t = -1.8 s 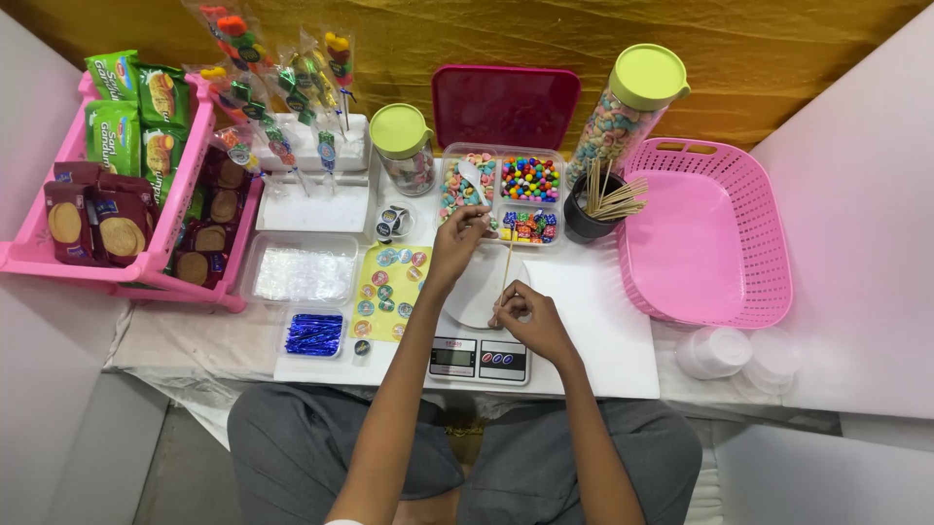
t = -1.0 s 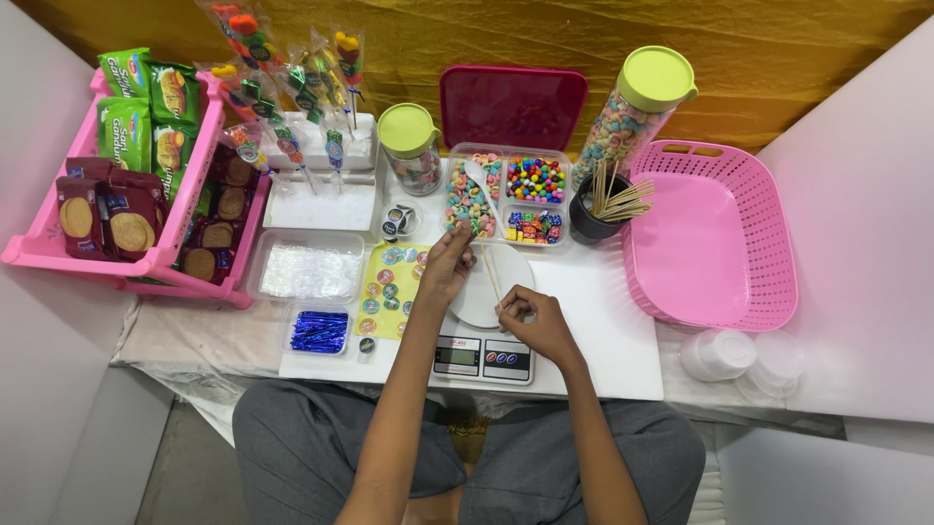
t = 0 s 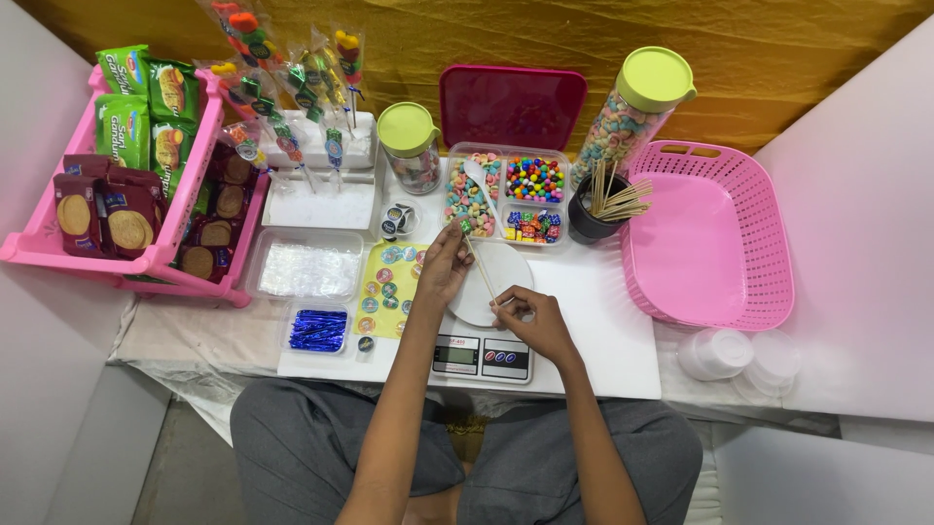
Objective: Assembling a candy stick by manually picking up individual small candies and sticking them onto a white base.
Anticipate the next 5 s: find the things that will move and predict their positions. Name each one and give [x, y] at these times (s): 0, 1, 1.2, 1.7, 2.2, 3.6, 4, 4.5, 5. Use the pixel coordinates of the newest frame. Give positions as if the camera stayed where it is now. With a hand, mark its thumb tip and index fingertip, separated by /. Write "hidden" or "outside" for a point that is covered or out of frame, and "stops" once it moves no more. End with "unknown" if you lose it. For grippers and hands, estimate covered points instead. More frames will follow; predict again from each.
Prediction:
wooden skewer: [486, 277] [487, 273] [487, 273] [486, 273] [487, 273] [504, 274] stops
green dice candy: [466, 226] [474, 225] [473, 226] [468, 224] [468, 225] [498, 242] [498, 243] [500, 243] [506, 241]
left hand: [456, 221]/[465, 217] [469, 222]/[473, 226] [470, 222]/[476, 229] [465, 220]/[471, 230] [464, 223]/[472, 233] [497, 242]/[495, 248] [490, 232]/[495, 248] [497, 242]/[495, 248] [501, 238]/[500, 251]
right hand: [501, 316]/[493, 306] [498, 310]/[492, 300] [497, 308]/[492, 300] [495, 306]/[491, 300] [500, 301]/[493, 298] [507, 288]/[502, 285] stops

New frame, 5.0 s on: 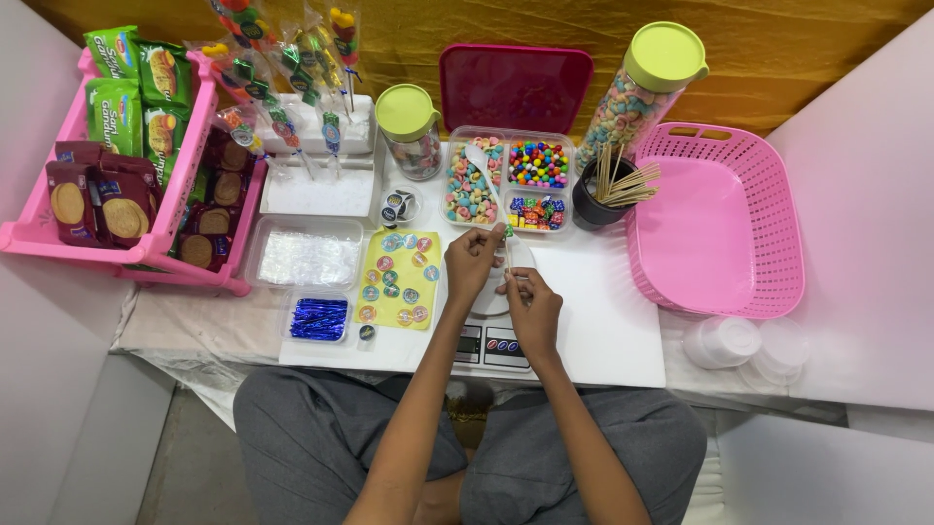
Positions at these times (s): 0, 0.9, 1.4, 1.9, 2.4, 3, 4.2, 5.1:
wooden skewer: [509, 261] [550, 253] [535, 252] [506, 271] [502, 270] [505, 265] [513, 265] [515, 261]
green dice candy: [508, 230] [560, 221] [537, 224] [501, 260] [496, 257] [500, 250] [506, 240] [513, 236]
orange dice candy: hidden hidden [504, 211] [479, 217] [481, 216] [492, 219] [503, 227] [510, 223]
left hand: [503, 228]/[502, 240] [536, 216]/[542, 208] [498, 214]/[501, 203] [471, 219]/[479, 206] [473, 220]/[481, 209] [483, 222]/[490, 215] [499, 225]/[501, 221] [489, 215]/[501, 214]
right hand: [509, 277]/[506, 275] [544, 268]/[542, 262] [534, 272]/[532, 270] [519, 310]/[515, 303] [509, 307]/[508, 301] [509, 298]/[508, 294] [514, 287]/[512, 284] [517, 284]/[514, 281]

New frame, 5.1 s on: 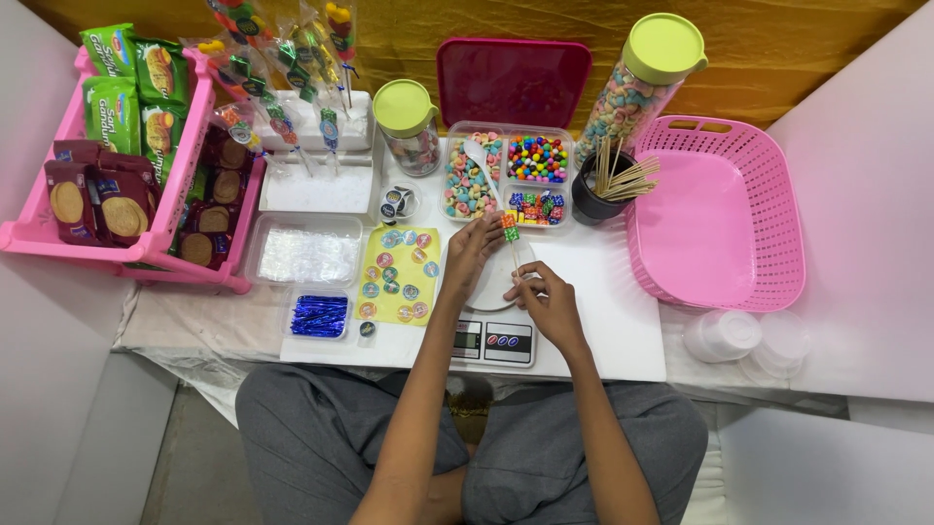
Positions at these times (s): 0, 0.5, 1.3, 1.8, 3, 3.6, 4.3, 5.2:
wooden skewer: [515, 258] [550, 246] [557, 242] [529, 254] [515, 263] [520, 263] [524, 266] [524, 278]
green dice candy: [512, 233] [552, 219] [560, 217] [523, 237] [509, 247] [511, 246] [513, 250] [507, 274]
orange dice candy: [509, 220] [553, 206] [558, 204] [518, 223] [502, 236] [505, 235] [504, 239] [494, 272]
blue dice candy: hidden hidden hidden [489, 201] [492, 213] [497, 220] [495, 228] [480, 271]
left hand: [488, 213]/[500, 211] [507, 199]/[521, 193] [534, 199]/[532, 193] [494, 209]/[485, 195] [487, 215]/[484, 203] [496, 224]/[489, 208] [496, 231]/[491, 218] [481, 277]/[486, 267]
right hand: [517, 282]/[514, 279] [549, 266]/[547, 265] [556, 265]/[552, 262] [534, 282]/[533, 279] [524, 293]/[522, 288] [526, 290]/[524, 286] [537, 288]/[533, 284] [543, 276]/[539, 261]

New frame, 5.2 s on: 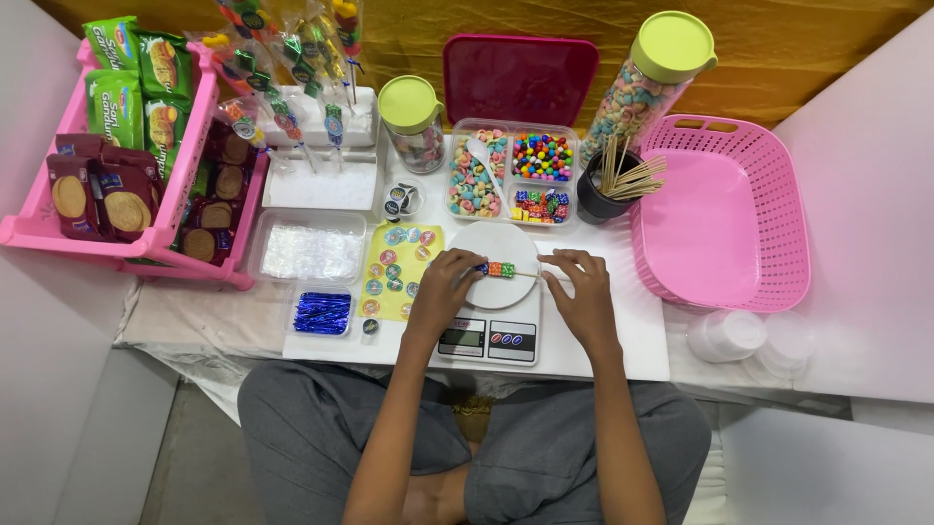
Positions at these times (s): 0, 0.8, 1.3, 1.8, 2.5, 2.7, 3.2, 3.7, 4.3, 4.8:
small clear plastic bag: hidden hidden hidden hidden hidden hidden [316, 237] [468, 272] [470, 264] [440, 255]
left hand: [482, 273]/[487, 263] [486, 280]/[489, 268] [485, 277]/[489, 263] [433, 288]/[436, 272] [336, 264]/[338, 237] [335, 259]/[338, 241] [326, 239]/[318, 222] [460, 278]/[465, 243] [477, 263]/[480, 260] [423, 247]/[423, 244]
right hand: [544, 273]/[540, 257] [511, 280]/[513, 266] [512, 283]/[515, 266] [511, 281]/[514, 260] [507, 278]/[513, 256] [507, 277]/[513, 254] [507, 276]/[518, 248] [490, 293]/[491, 265] [503, 278]/[504, 281] [558, 273]/[559, 264]

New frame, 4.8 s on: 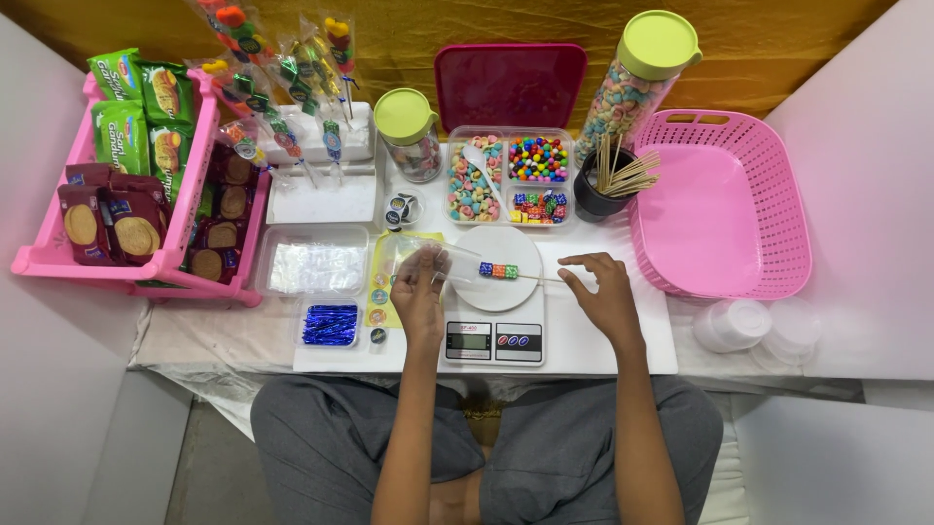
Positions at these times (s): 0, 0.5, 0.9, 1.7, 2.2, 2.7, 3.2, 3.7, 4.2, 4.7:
wooden skewer: [528, 276] [525, 277] [533, 268] [523, 268] [507, 267] [507, 268] [505, 264] [507, 278] stops
green dice candy: [511, 271] [508, 273] [515, 262] [505, 263] [488, 260] [488, 261] [486, 258] [495, 265] [491, 262] [489, 258]
orange dice candy: [499, 270] [496, 271] [502, 259] [492, 262] [475, 257] [475, 257] [472, 254] [486, 255] [484, 252] [480, 249]
blue dice candy: [486, 268] [483, 270] [489, 256] [479, 259] [462, 253] [462, 252] [459, 249] [476, 245] [477, 241] [472, 238]
small clear plastic bag: [442, 262] [441, 257] [444, 258] [479, 265] [489, 264] stops
left hand: [425, 255]/[425, 253] [420, 250]/[419, 247] [418, 247]/[418, 245] [482, 254]/[476, 246] [506, 261]/[497, 254] [507, 256]/[501, 256] [506, 254]/[499, 254] [509, 270]/[503, 267] [508, 273]/[491, 266] [501, 270]/[483, 264]
right hand: [559, 273]/[560, 265] [558, 285]/[558, 287] [563, 277]/[561, 279] [553, 274]/[553, 277] [537, 279]/[539, 281] [536, 281]/[537, 279] [535, 278]/[535, 277] [524, 275]/[526, 256] [524, 275]/[525, 264] [506, 277]/[504, 267]

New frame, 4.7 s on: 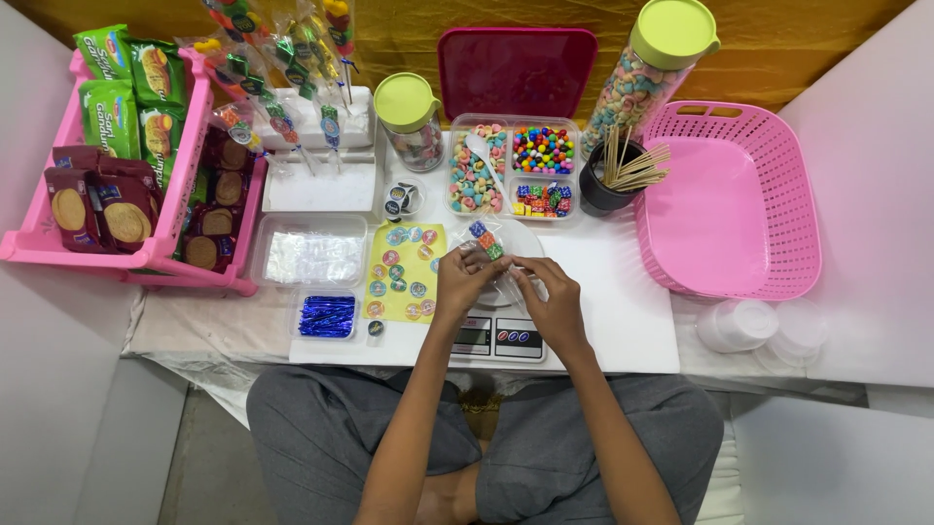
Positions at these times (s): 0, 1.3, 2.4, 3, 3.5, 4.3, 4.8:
green dice candy: [495, 251] [499, 256] [512, 255] stops
orange dice candy: [486, 241] [494, 244] [508, 242] stops
blue dice candy: [477, 229] [488, 231] [503, 229] [514, 220] stops
small clear plastic bag: [495, 255] [501, 263] [510, 261] stops
left hand: [507, 263]/[489, 255] [510, 268]/[496, 258] [520, 267]/[506, 249] [504, 272]/[496, 267] [503, 273]/[504, 262] [507, 276]/[511, 271] [516, 270]/[520, 272]
right hand: [512, 271]/[511, 260] [519, 275]/[519, 268] [521, 281]/[520, 277] [525, 275]/[523, 269] [512, 274]/[509, 268] [516, 280]/[538, 275] [518, 275]/[540, 274]

